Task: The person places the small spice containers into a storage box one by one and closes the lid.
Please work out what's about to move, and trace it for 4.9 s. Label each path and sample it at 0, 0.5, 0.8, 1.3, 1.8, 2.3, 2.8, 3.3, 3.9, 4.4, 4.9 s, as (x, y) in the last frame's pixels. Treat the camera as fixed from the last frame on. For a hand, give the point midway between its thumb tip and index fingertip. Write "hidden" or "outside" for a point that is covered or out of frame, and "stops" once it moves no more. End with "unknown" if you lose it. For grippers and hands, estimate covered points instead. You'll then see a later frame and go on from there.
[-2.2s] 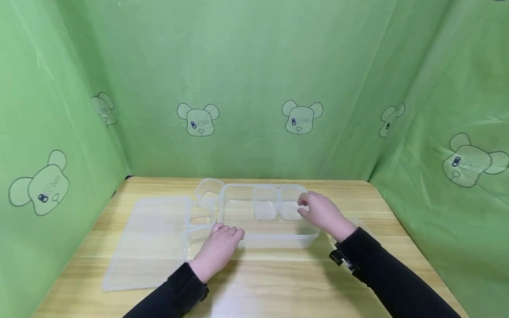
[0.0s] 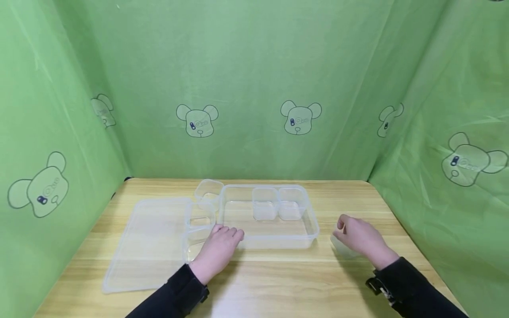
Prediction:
small clear plastic spice container: (347, 239) (347, 240) (346, 240) (347, 239) (347, 234) (347, 221) (343, 212) (333, 203) (318, 203) (308, 206) (298, 210)
right hand: (348, 230) (349, 235) (352, 234) (356, 233) (359, 225) (359, 215) (355, 208) (344, 204) (327, 205) (319, 211) (314, 216)

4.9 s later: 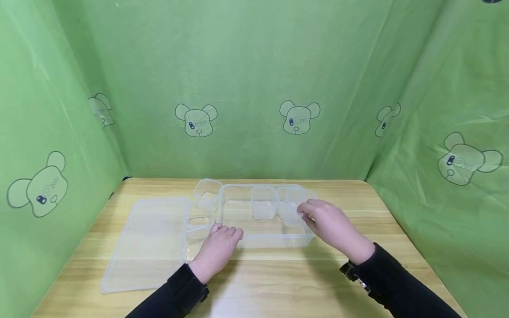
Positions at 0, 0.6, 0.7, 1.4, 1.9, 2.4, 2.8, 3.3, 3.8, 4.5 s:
small clear plastic spice container: (298, 208) (295, 217) (295, 218) (295, 221) stops
right hand: (313, 214) (310, 220) (310, 221) (308, 226) (309, 229) (309, 230) (309, 230) (311, 229) (310, 227) (313, 214)

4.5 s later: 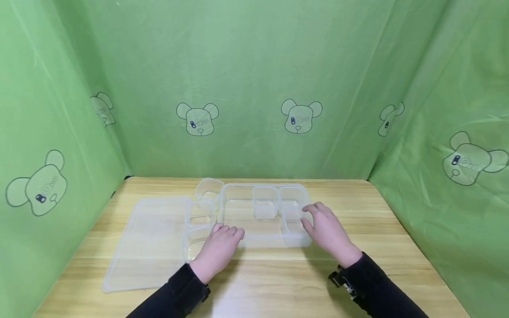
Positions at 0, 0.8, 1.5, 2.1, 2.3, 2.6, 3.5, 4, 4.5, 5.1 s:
left hand: (250, 239) (249, 239) (248, 239) (252, 233) (246, 232) (236, 234) (225, 252) (223, 260) (223, 257) (222, 253)

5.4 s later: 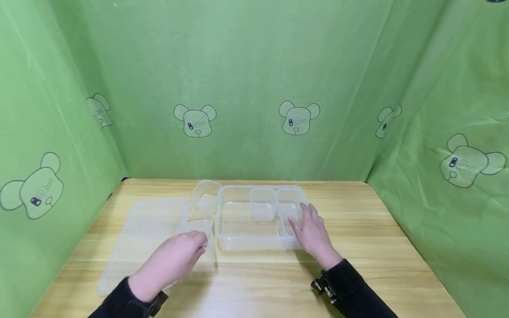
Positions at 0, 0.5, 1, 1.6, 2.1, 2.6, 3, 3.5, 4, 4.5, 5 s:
small clear plastic spice container: (198, 243) (200, 225) (214, 215) (231, 213) (233, 214) stops
left hand: (218, 247) (220, 231) (233, 217) (250, 215) (249, 217) (248, 218) (249, 219) (251, 220) stops

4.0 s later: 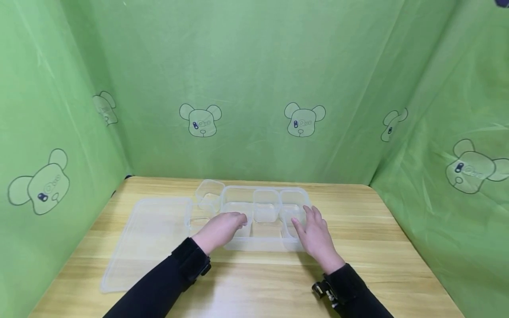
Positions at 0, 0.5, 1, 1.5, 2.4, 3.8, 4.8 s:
small clear plastic spice container: (237, 217) (238, 217) (238, 215) (238, 211) (238, 206) stops
left hand: (256, 225) (257, 225) (258, 223) (257, 218) (254, 211) (255, 210) (248, 205)

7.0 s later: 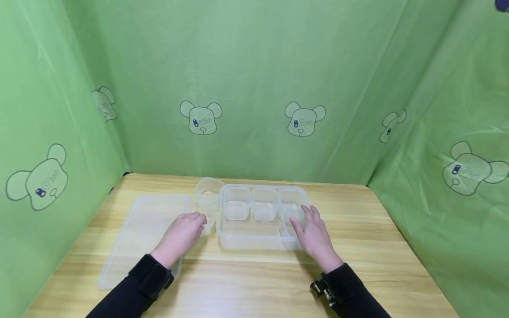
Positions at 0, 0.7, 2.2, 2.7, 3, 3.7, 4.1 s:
small clear plastic spice container: (200, 217) (201, 216) (235, 198) (254, 204) (263, 209) (267, 221) (267, 223)
left hand: (218, 225) (218, 222) (252, 201) (271, 207) (279, 214) (286, 224) (287, 227)

